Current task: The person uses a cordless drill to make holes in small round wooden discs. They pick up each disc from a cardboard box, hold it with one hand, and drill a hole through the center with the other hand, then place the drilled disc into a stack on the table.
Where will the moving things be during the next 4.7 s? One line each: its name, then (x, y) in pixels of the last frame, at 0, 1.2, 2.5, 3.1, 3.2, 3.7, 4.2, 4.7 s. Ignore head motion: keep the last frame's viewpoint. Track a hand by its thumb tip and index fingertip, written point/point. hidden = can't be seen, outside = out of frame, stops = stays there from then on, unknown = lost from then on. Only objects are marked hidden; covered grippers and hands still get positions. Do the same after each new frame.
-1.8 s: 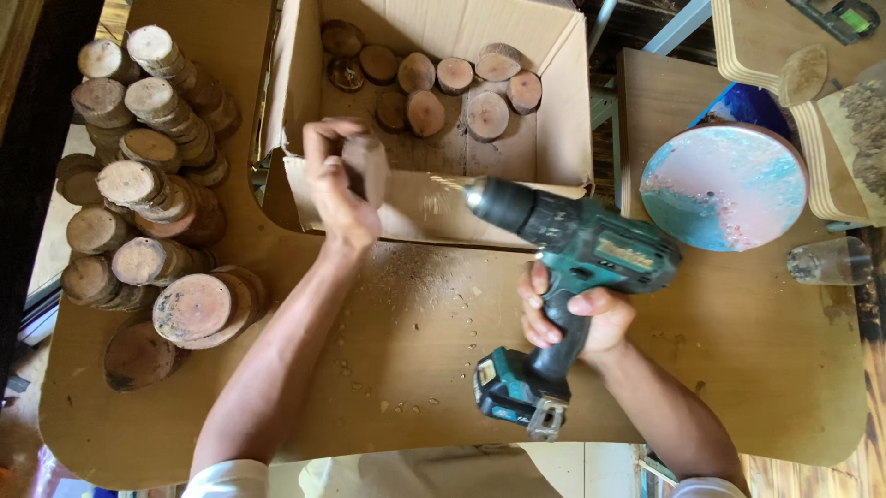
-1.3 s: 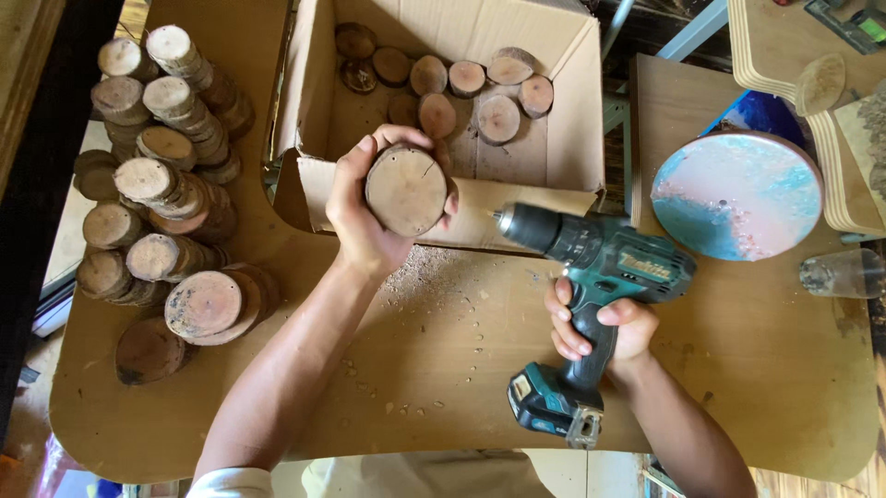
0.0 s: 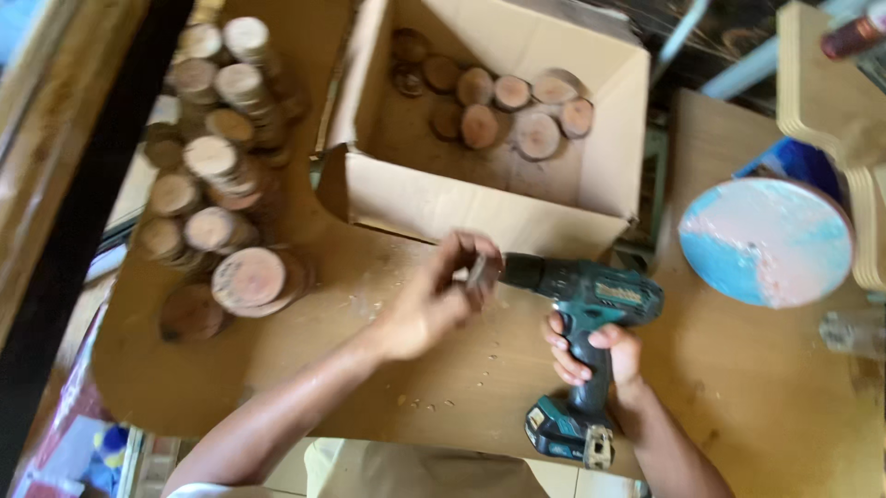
teal and black cordless drill: (588, 297) (589, 300) (600, 300) (601, 298) (601, 300) (601, 300) (606, 305) (609, 309)
round wooden disc: (479, 273) (173, 323) stops
round wooden disc: (475, 87) (475, 87) (475, 87) (483, 92) (485, 93) (494, 97) (534, 137) (475, 175)
left hand: (480, 289)/(490, 254) (216, 343)/(136, 265) (412, 96)/(419, 79) (483, 96)/(504, 82) (471, 111)/(508, 82) (496, 127)/(477, 101) (511, 167)/(538, 127) (445, 180)/(517, 147)

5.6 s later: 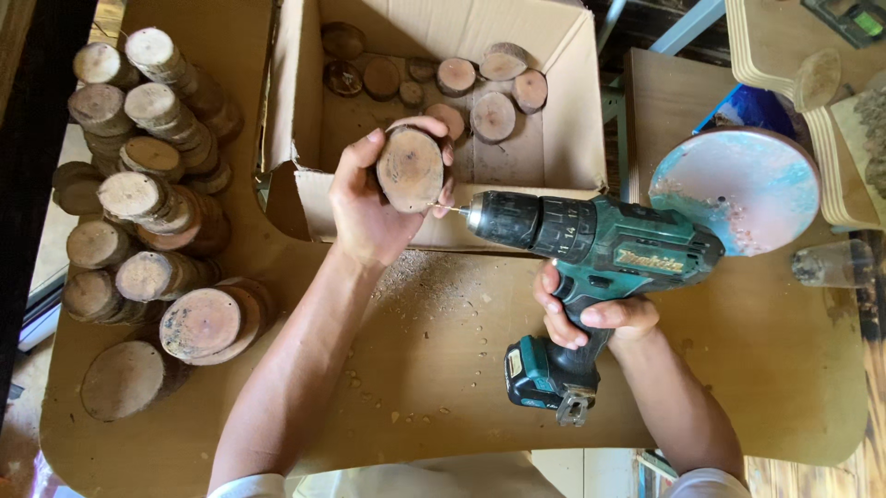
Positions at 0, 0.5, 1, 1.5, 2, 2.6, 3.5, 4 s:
teal and black cordless drill: (613, 255) (598, 249) (607, 246) (627, 242) (638, 242) (635, 249) (613, 250) (617, 252)
round wooden disc: (411, 169) (414, 171) (422, 177) (435, 190) (440, 194) (438, 197) (416, 192) (418, 196)
left hand: (378, 137)/(445, 126) (384, 139)/(451, 127) (393, 145)/(459, 132) (406, 162)/(468, 153) (410, 171)/(465, 153) (416, 176)/(466, 158) (423, 208)/(417, 177) (424, 212)/(419, 177)
right hand: (589, 324)/(549, 290) (575, 322)/(536, 288) (582, 320)/(542, 285) (596, 317)/(554, 277) (604, 317)/(563, 276) (596, 319)/(557, 278) (580, 311)/(552, 289) (588, 318)/(557, 292)

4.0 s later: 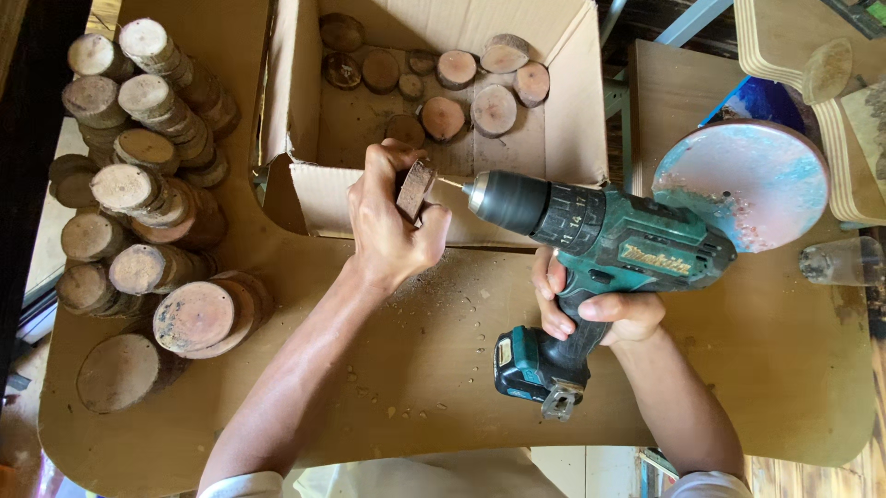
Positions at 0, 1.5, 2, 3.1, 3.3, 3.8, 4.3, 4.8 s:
teal and black cordless drill: (619, 248) (621, 256) (612, 223) (596, 224) (596, 223) (605, 231) stops
round wooden disc: (415, 190) (430, 189) (439, 175) (434, 180) stops
left hand: (422, 206)/(416, 170) (423, 212)/(430, 164) (446, 197)/(445, 134) (448, 206)/(444, 147) (451, 207)/(443, 147) (449, 212)/(442, 153) stops
right hand: (587, 315)/(556, 289) (581, 317)/(554, 286) (601, 290)/(570, 271) (590, 290)/(559, 269) (589, 289)/(557, 270) (587, 297)/(557, 273) stops

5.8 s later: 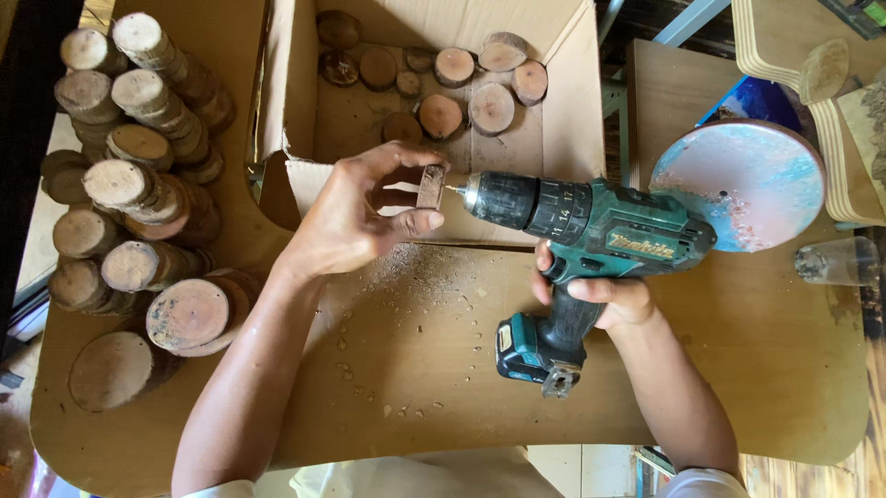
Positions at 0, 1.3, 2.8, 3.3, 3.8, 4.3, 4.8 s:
teal and black cordless drill: (604, 239) (601, 236) (611, 238) (600, 259) (563, 265) (563, 262) (569, 260)
round wooden disc: (431, 188) (441, 194) (434, 184) (419, 247) (81, 391) (113, 369) (127, 361)
left hand: (442, 228)/(440, 171) (448, 231)/(445, 168) (442, 213)/(436, 151) (432, 280)/(419, 216) (114, 403)/(19, 356) (127, 381)/(43, 343) (152, 384)/(47, 327)
right hand: (575, 291)/(540, 252) (580, 292)/(551, 278) (597, 294)/(566, 275) (604, 313)/(557, 282) (578, 304)/(540, 294) (575, 299)/(549, 293) (577, 298)/(551, 294)

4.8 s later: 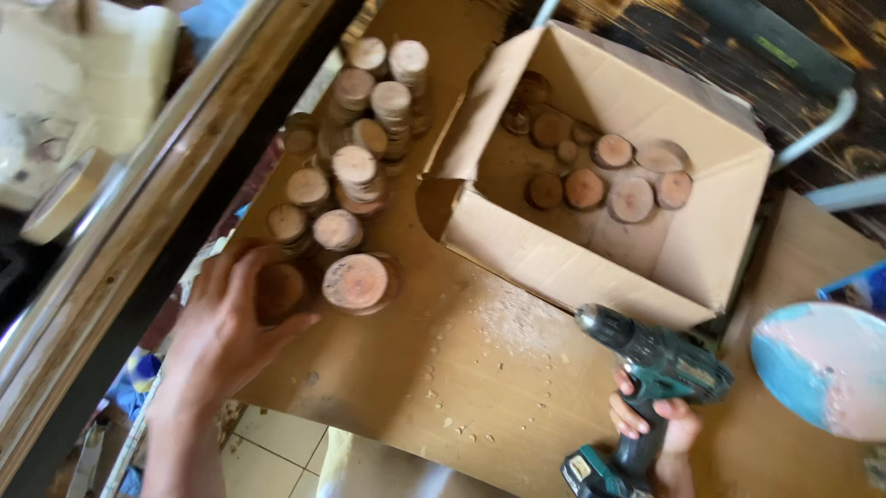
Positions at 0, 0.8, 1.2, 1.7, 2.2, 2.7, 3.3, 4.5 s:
teal and black cordless drill: (664, 367) (660, 368) (664, 362) (666, 361) (674, 368) (671, 374) (701, 399) (702, 392)
round wooden disc: (278, 289) (260, 292) stops
round wooden disc: (631, 199) (631, 199) (631, 199) (634, 212) (662, 266) (577, 261) (571, 253) (584, 273)
left hand: (312, 324)/(265, 249) (621, 233)/(629, 183) (610, 209)/(650, 194) (626, 216)/(653, 198) (650, 243)/(722, 232) (565, 219)/(620, 233) (564, 213)/(606, 232) (584, 236)/(615, 253)
right hand: (661, 404)/(633, 388) (657, 405)/(618, 386) (662, 399)/(621, 380) (665, 397)/(625, 376) (668, 404)/(627, 382) (656, 416)/(628, 393) (660, 447)/(637, 410) (666, 441)/(643, 404)

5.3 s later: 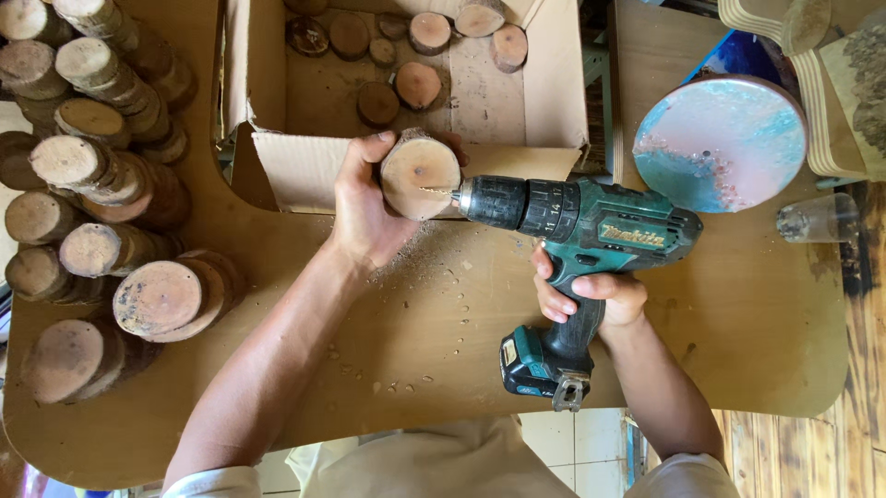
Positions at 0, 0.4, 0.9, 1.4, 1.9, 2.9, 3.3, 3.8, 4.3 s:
teal and black cordless drill: (595, 228) (602, 231) (607, 229) (628, 232) (620, 232) (608, 236) (604, 235) stops
round wooden disc: (419, 177) (426, 182) (432, 186) (442, 197) (440, 193) (425, 181) (430, 181) stops
left hand: (388, 140)/(419, 141) (396, 146)/(437, 144) (402, 148)/(448, 150) (419, 161)/(463, 160) (424, 173)/(462, 149) (427, 199)/(432, 155) (431, 197)/(432, 150) (437, 200)/(435, 150) (439, 202)/(437, 148)
right hand: (578, 293)/(547, 270) (583, 293)/(550, 267) (587, 294)/(554, 267) (599, 295)/(566, 266) (591, 295)/(559, 267) (584, 294)/(553, 274) (583, 292)/(552, 272) (582, 286)/(554, 268) (582, 290)/(545, 260)

